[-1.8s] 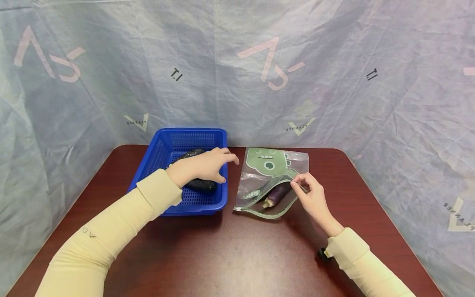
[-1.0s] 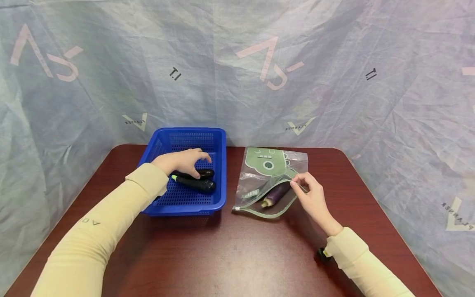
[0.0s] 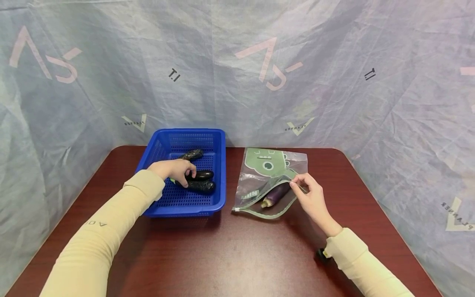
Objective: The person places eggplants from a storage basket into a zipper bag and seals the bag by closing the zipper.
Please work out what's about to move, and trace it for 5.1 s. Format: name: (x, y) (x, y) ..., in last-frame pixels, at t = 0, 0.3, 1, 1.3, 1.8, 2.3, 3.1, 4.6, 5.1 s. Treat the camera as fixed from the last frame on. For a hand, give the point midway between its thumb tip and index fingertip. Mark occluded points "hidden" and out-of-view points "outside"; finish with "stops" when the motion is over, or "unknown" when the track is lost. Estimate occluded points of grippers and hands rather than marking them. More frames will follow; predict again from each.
dark eggplant with bright green stem: (195, 186) (195, 186) (196, 188) (196, 187) (194, 185) (193, 182) (195, 173) (214, 155) (225, 157)
left hand: (191, 183) (189, 185) (192, 188) (192, 189) (191, 187) (190, 184) (191, 173) (209, 154) (219, 158)

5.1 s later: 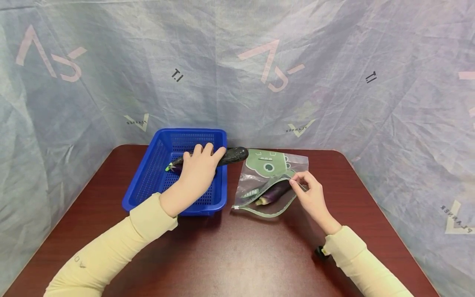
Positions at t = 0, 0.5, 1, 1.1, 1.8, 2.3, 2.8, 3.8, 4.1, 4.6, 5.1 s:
dark eggplant with bright green stem: (227, 156) (242, 168) (256, 182) (257, 185) (267, 199) (271, 203) (271, 206) (272, 206) (271, 207) (269, 210) (269, 210)
left hand: (221, 158) (232, 165) (248, 180) (250, 182) (263, 199) (268, 204) (270, 207) (271, 212) (269, 214) (258, 229) (256, 236)

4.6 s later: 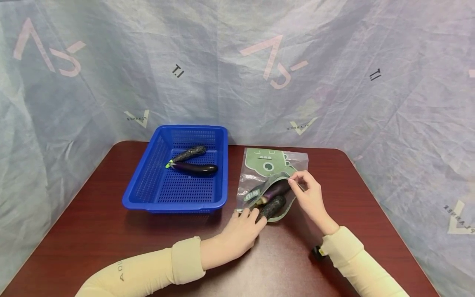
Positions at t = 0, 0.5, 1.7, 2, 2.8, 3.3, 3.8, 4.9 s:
dark eggplant with bright green stem: (270, 209) (270, 209) (276, 201) (277, 200) (280, 194) stops
left hand: (259, 227) (256, 234) (267, 219) (269, 216) (278, 206) (279, 206) (278, 208) (266, 187)

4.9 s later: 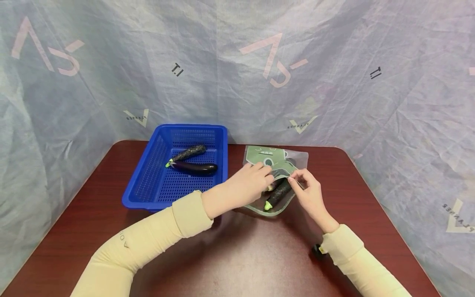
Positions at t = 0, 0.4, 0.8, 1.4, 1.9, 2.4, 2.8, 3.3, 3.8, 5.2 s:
left hand: (266, 186) (257, 170) (242, 159) (223, 151) (211, 154) (204, 161) (201, 168) (201, 170) (201, 171) (195, 168)

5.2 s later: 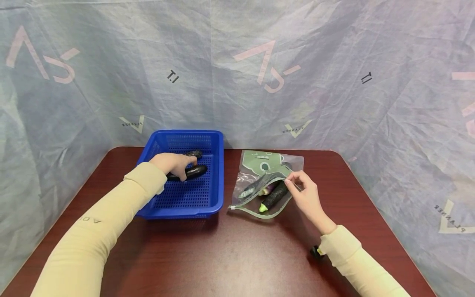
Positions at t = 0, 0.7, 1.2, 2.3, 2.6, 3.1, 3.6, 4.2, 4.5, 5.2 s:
glossy dark purple eggplant: (187, 174) (187, 169) (194, 164) (223, 176) (233, 182) (246, 193) (253, 197) (259, 206) (261, 208) (261, 211)
left hand: (191, 173) (192, 167) (197, 164) (228, 176) (238, 181) (249, 191) (257, 197) (267, 205) (271, 207) (270, 208)

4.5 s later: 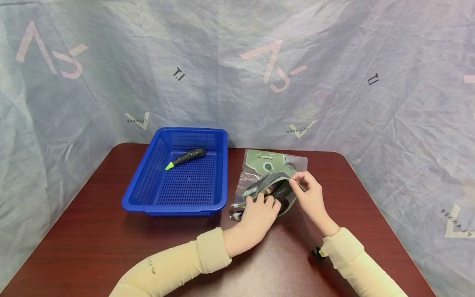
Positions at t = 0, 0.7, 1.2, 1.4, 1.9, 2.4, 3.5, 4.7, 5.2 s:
glossy dark purple eggplant: (265, 208) (265, 211) (265, 214) (264, 215) (262, 216) (262, 216) (267, 211) (276, 200) (278, 196)
left hand: (274, 207) (274, 208) (272, 211) (270, 213) (257, 224) (247, 232) (257, 225) (275, 214) (279, 211)

